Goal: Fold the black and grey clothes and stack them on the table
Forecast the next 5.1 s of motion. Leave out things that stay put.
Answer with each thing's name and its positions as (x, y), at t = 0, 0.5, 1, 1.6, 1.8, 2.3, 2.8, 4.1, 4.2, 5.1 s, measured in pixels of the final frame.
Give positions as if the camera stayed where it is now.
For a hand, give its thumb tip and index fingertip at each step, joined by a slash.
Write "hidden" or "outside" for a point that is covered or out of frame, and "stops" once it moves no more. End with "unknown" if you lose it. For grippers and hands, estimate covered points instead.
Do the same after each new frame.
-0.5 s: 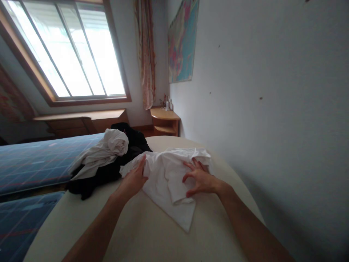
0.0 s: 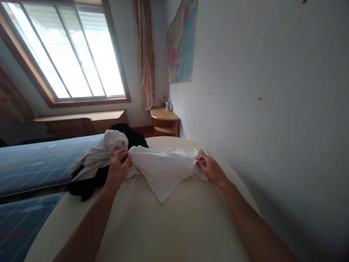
left hand: (131, 156)/(127, 149) (136, 173)/(132, 157) (157, 196)/(160, 200) (127, 178)/(126, 177) (134, 189)/(134, 182) (132, 181)/(130, 182) stops
right hand: (197, 161)/(197, 161) (198, 173)/(197, 164) (207, 164)/(203, 163) (227, 158)/(222, 153) (229, 158)/(224, 154) (198, 167)/(196, 165) (195, 177)/(194, 176) (194, 182)/(192, 182) stops

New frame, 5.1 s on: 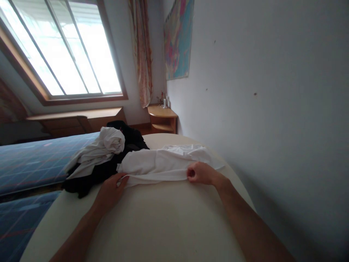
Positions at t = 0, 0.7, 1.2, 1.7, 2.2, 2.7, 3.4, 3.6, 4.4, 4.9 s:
white T-shirt: (164, 164) (163, 164) (162, 164) (162, 171) (165, 203) (166, 201) (167, 201) (165, 199) (165, 196) (166, 190)
left hand: (128, 177)/(128, 178) (127, 176)/(127, 178) (124, 173)/(123, 174) (121, 186)/(122, 189) (119, 238)/(117, 251) (143, 240)/(154, 211) (137, 167)/(139, 161) (136, 167)/(135, 160) (139, 164)/(140, 164) (143, 157)/(142, 150)
right hand: (191, 178)/(189, 179) (189, 178)/(187, 176) (193, 171)/(191, 171) (194, 188)/(192, 189) unknown

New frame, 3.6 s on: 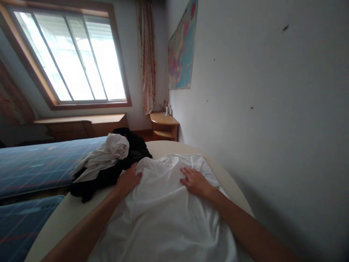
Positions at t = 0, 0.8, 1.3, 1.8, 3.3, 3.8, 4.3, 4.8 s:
white T-shirt: (166, 207) (166, 204) (167, 198) (170, 203) stops
left hand: (139, 173)/(137, 166) (142, 171)/(143, 170) (146, 164)/(145, 156) (151, 175)/(149, 167) (198, 249)/(202, 214) (173, 191)/(172, 183) (154, 171)/(152, 164) (161, 181)/(158, 171)
right hand: (181, 179)/(181, 170) (179, 161)/(179, 160) (179, 156)/(178, 151) (190, 169)/(196, 160) (189, 172)/(195, 162) (194, 168)/(195, 165) (193, 163)/(194, 156) (176, 174)/(181, 164)

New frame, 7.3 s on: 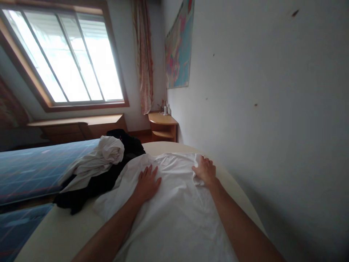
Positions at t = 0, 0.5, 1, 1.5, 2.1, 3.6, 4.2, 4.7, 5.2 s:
left hand: (159, 178)/(157, 168) (159, 183)/(161, 173) (157, 184)/(161, 177) (155, 182)/(160, 176) (155, 183)/(160, 177) (157, 187)/(162, 178) (159, 187)/(160, 174) (158, 185)/(158, 173) (157, 184)/(158, 172)
right hand: (195, 166)/(199, 158) (207, 154)/(206, 155) (204, 150)/(202, 149) (186, 176)/(192, 173) (199, 149)/(195, 146) (191, 152)/(191, 151) (178, 158)/(181, 156) (170, 158)/(174, 153) (173, 171)/(178, 163)

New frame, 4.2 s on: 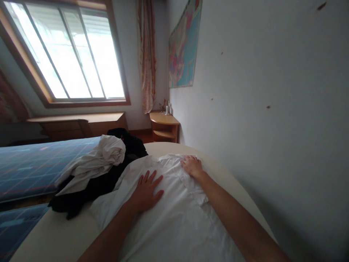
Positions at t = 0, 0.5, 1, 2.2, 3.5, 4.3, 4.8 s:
white T-shirt: (168, 207) (167, 207) (168, 212) (167, 219) (169, 217) stops
left hand: (161, 191)/(162, 177) (160, 189)/(160, 176) (160, 188)/(161, 175) outside/(202, 249) (152, 200)/(149, 185) (184, 197)/(189, 184) (179, 191)/(181, 186)
right hand: (181, 161)/(184, 159) (173, 161)/(177, 155) (176, 174)/(181, 166) (156, 185)/(159, 171) (190, 176)/(190, 170) (212, 176)/(213, 176) (198, 180)/(199, 176)

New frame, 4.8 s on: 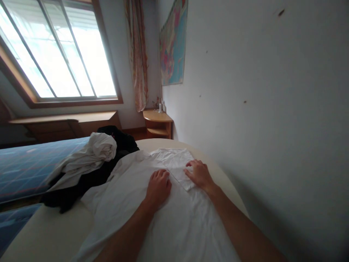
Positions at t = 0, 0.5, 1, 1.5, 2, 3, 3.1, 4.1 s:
left hand: (168, 181)/(171, 176) (167, 181)/(168, 171) (167, 181)/(172, 169) (168, 181)/(172, 169) (169, 181)/(172, 168) (169, 180)/(168, 169) stops
right hand: (185, 170)/(187, 167) (179, 175)/(179, 176) (174, 180)/(174, 178) (200, 169)/(196, 166) (208, 182)/(205, 178) (183, 178)/(185, 166) (182, 178)/(184, 166) (164, 159)/(169, 152)

